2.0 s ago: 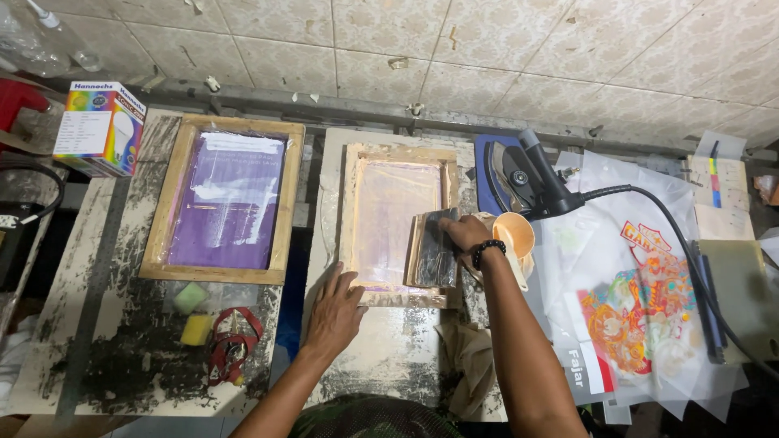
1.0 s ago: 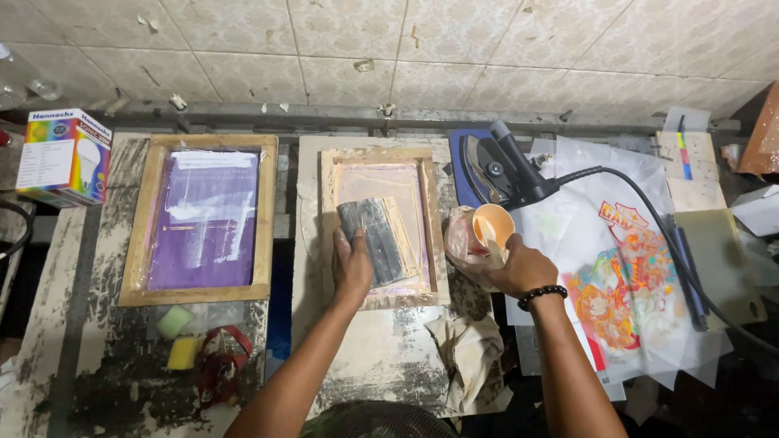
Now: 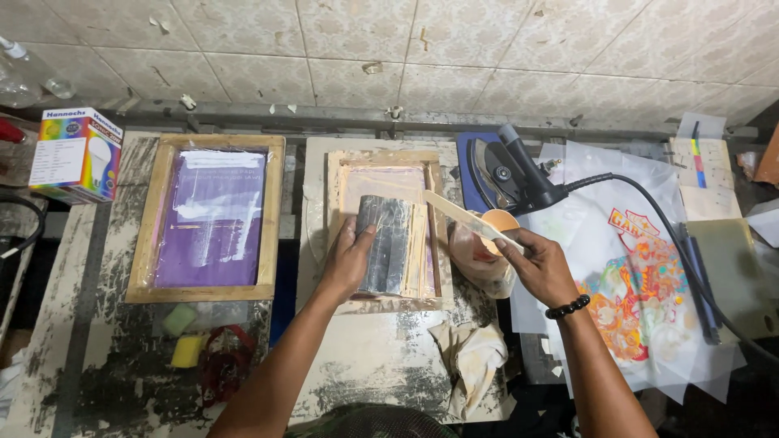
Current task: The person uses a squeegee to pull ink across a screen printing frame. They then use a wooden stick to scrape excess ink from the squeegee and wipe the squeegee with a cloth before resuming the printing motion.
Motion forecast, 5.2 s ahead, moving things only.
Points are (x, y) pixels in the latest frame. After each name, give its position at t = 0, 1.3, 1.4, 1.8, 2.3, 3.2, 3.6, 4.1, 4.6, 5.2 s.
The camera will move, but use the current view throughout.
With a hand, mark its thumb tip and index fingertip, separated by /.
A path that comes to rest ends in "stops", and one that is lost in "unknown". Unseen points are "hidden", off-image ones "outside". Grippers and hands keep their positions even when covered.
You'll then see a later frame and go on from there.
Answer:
dark-handled squeegee: (392, 247) (381, 242) (378, 241) (368, 223) (343, 224) (358, 233) (364, 240) (364, 245) (360, 243) (337, 223)
flat wooden ink stick: (475, 223) (460, 263) (458, 269) (450, 286) (412, 226) (447, 212) (439, 216) (443, 236) (437, 278) (435, 282)
left hand: (367, 232)/(368, 224) (359, 226)/(358, 217) (358, 223)/(354, 217) (349, 206)/(342, 198) (326, 211)/(314, 206) (334, 220)/(336, 215) (339, 221)/(344, 218) (348, 223)/(334, 217) (342, 220)/(331, 214) (315, 203)/(298, 195)
right hand: (494, 239)/(489, 238) (488, 275)/(478, 271) (486, 281)/(475, 274) (481, 294)/(471, 291) (429, 257)/(427, 231) (481, 236)/(475, 240) (472, 234)/(466, 227) (481, 253)/(471, 241) (478, 296)/(465, 283) (469, 300)/(463, 301)

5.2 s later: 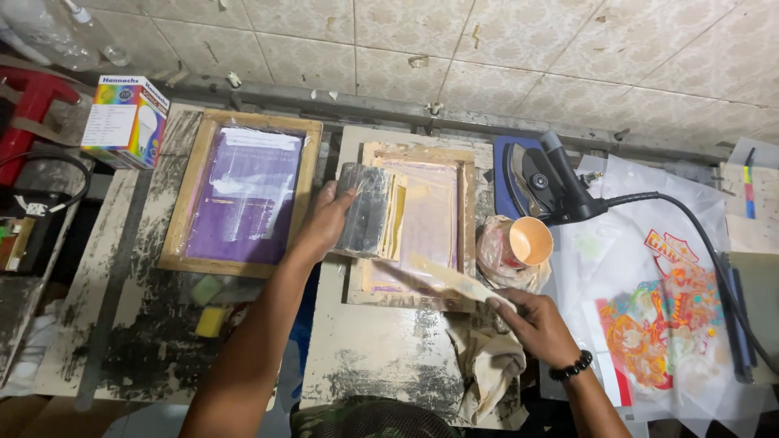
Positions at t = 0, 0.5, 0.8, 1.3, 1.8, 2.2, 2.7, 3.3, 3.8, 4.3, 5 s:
dark-handled squeegee: (369, 212) (348, 212) (346, 214) (356, 218) (384, 234) (377, 233) (378, 232) (378, 234) (357, 216) (368, 221) (366, 221)
flat wooden ink stick: (460, 282) (405, 213) (403, 223) (450, 261) (468, 214) (465, 229) (457, 242) (451, 277) (455, 284) (449, 251) (431, 302)
left hand: (351, 188)/(333, 179) (331, 195)/(312, 188) (329, 195)/(311, 190) (335, 199)/(316, 190) (370, 213)/(358, 204) (363, 211)/(355, 205) (368, 214)/(349, 207) (365, 210)/(345, 203) (338, 189)/(325, 183) (354, 198)/(342, 190) (352, 195)/(336, 186)
right hand: (494, 305)/(486, 304) (424, 249)/(419, 221) (422, 261)/(408, 240) (478, 286)/(470, 273) (503, 238)/(510, 248) (498, 260)/(494, 252) (488, 259)/(482, 248) (487, 295)/(476, 279) (488, 305)/(486, 313) (483, 268)/(475, 259) (465, 316)/(460, 309)

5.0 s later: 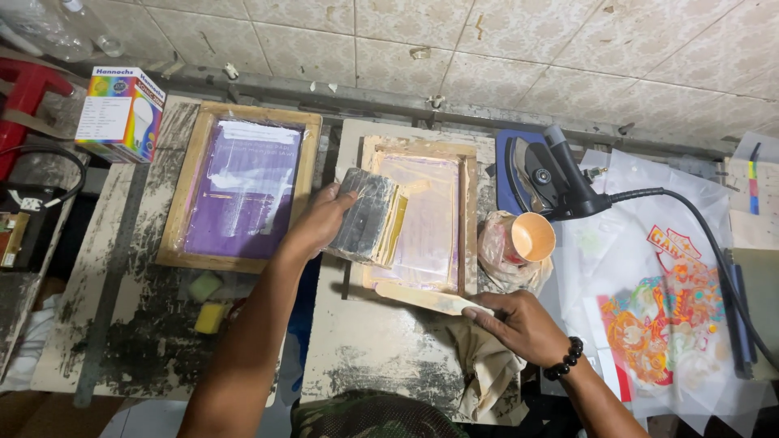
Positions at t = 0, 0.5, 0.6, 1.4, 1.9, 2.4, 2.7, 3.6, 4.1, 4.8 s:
dark-handled squeegee: (368, 218) (349, 214) (348, 214) (402, 227) (400, 227) (407, 236) (405, 236) (390, 224) (353, 209) (357, 212)
flat wooden ink stick: (433, 301) (449, 231) (438, 227) (506, 244) (501, 240) (500, 213) (498, 212) (481, 284) (473, 238) (439, 250)
left hand: (353, 192)/(337, 182) (338, 196)/(319, 190) (336, 195)/(315, 191) (397, 243)/(369, 213) (385, 236)/(384, 245) (413, 252)/(391, 258) (412, 254)/(388, 259) (379, 234)/(374, 236) (350, 217)/(330, 227) (363, 221)/(337, 230)
right hand: (468, 315)/(462, 307) (460, 265)/(460, 240) (448, 274)/(448, 240) (546, 278)/(532, 280) (545, 276)/(529, 268) (534, 226)/(522, 222) (531, 226)/(519, 225) (528, 297)/(514, 302) (480, 275)/(480, 256) (443, 294)/(443, 271)

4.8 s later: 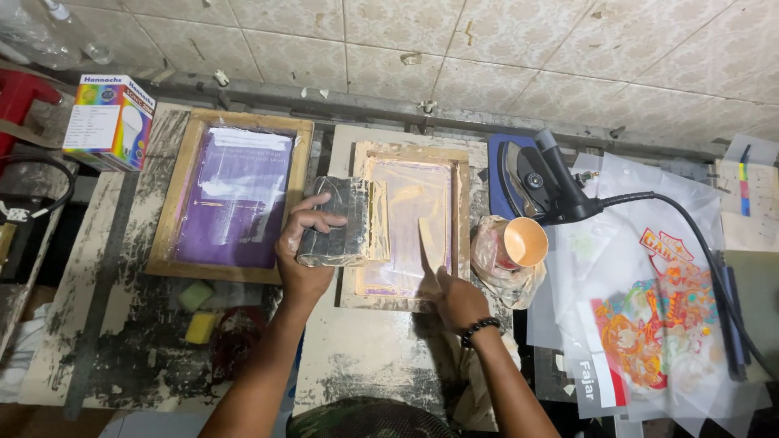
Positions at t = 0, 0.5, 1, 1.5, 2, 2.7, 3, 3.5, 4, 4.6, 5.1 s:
dark-handled squeegee: (344, 221) (371, 237) (373, 240) (377, 245) (375, 245) (373, 249) (371, 251) (375, 248) (338, 247) (339, 239) (366, 232)
flat wooden ink stick: (432, 254) (473, 227) (468, 222) (478, 236) (469, 244) (466, 267) (461, 283) (455, 312) (464, 258) (413, 265) (551, 267)
left hand: (351, 230)/(324, 240) (374, 242)/(353, 254) (377, 246)/(352, 259) (386, 246)/(358, 257) (381, 247)/(352, 250) (372, 247)/(356, 247) (372, 246)/(354, 245) (370, 255)/(359, 248) (346, 250)/(320, 252) (342, 236)/(317, 244) (366, 251)/(343, 226)
right hand: (436, 299)/(436, 276) (511, 250)/(501, 242) (508, 245)/(499, 235) (513, 260)/(506, 244) (511, 274)/(505, 258) (512, 306)/(503, 277) (514, 322)/(500, 295) (513, 347)/(499, 318) (474, 286)/(471, 265) (444, 294)/(428, 268) (577, 304)/(573, 293)

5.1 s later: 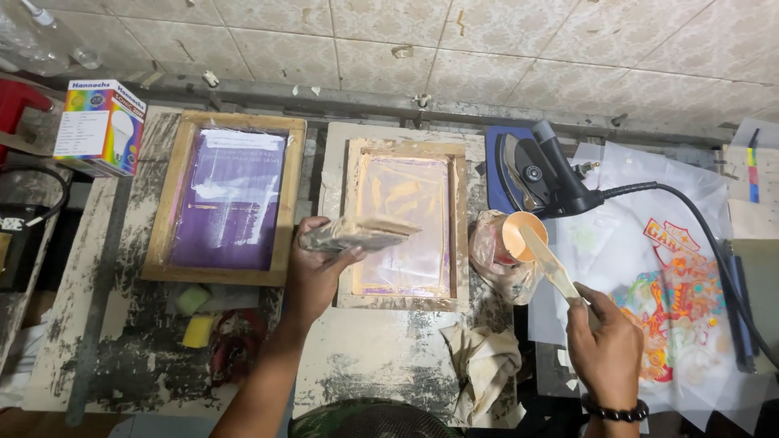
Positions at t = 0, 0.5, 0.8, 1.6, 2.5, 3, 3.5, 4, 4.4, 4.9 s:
dark-handled squeegee: (359, 234) (395, 263) (399, 274) (403, 277) (414, 250) (406, 251) (402, 189) (421, 105) (414, 76) (421, 64)
flat wooden ink stick: (550, 264) (531, 263) stops
wooden screen frame with peach ink: (405, 224) (405, 224) (405, 224) (405, 224) (409, 210) (407, 208) (395, 181) (400, 129) (391, 106) (398, 97)
beige printing fabric: hidden hidden (333, 217) (333, 217) (331, 204) (329, 203) (325, 177) (389, 146) (385, 133) (392, 126)
left hand: (359, 253)/(335, 228) (389, 265)/(361, 264) (384, 276)/(360, 285) (339, 294)/(337, 293) (339, 267)/(334, 259) (335, 270)/(332, 260) (287, 213)/(290, 203) (419, 213)/(413, 204) (427, 174)/(421, 173) (426, 172)/(445, 166)
right hand: (577, 302)/(573, 290) (561, 274)/(596, 247) (440, 315)/(413, 276) (470, 296)/(474, 289) (469, 303)/(489, 251) (448, 290)/(429, 255) (457, 245)/(448, 214) (470, 160)/(459, 116) (465, 124)/(457, 96) (475, 114)/(466, 88)

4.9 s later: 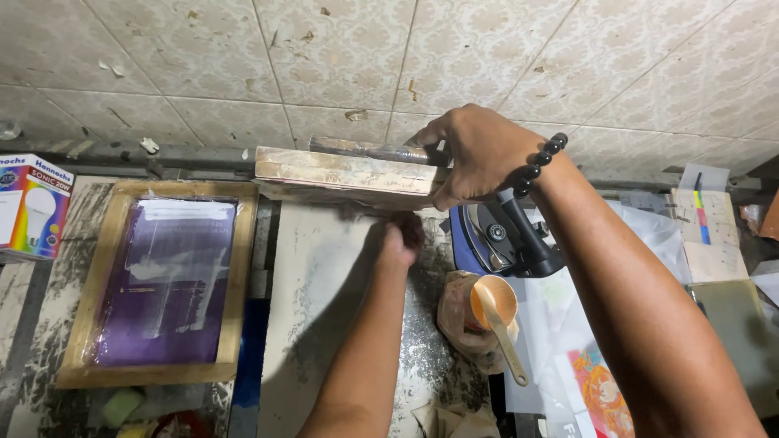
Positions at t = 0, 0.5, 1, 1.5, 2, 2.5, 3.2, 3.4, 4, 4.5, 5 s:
beige printing fabric: (348, 198) (350, 201) (349, 200) (349, 200) (351, 198) (365, 203) (360, 215) (364, 215) (351, 216) (349, 202) (353, 212)
left hand: (393, 223)/(411, 217) (408, 214)/(409, 218) (409, 212)/(409, 217) (390, 212)/(396, 217) (393, 208)/(384, 206) (392, 225)/(383, 227) (407, 255)/(407, 258) (401, 264)/(399, 269) (412, 296)/(407, 309) (430, 228)/(435, 223) (422, 219)/(428, 219)
right hand: (431, 202)/(421, 171) (441, 203)/(422, 162) (443, 201)/(423, 154) (442, 202)/(423, 155) (441, 198)/(423, 150) (445, 195)/(426, 149) (445, 201)/(423, 155) (446, 197)/(426, 150) (441, 203)/(424, 147) (429, 207)/(424, 148) (429, 214)/(421, 152)

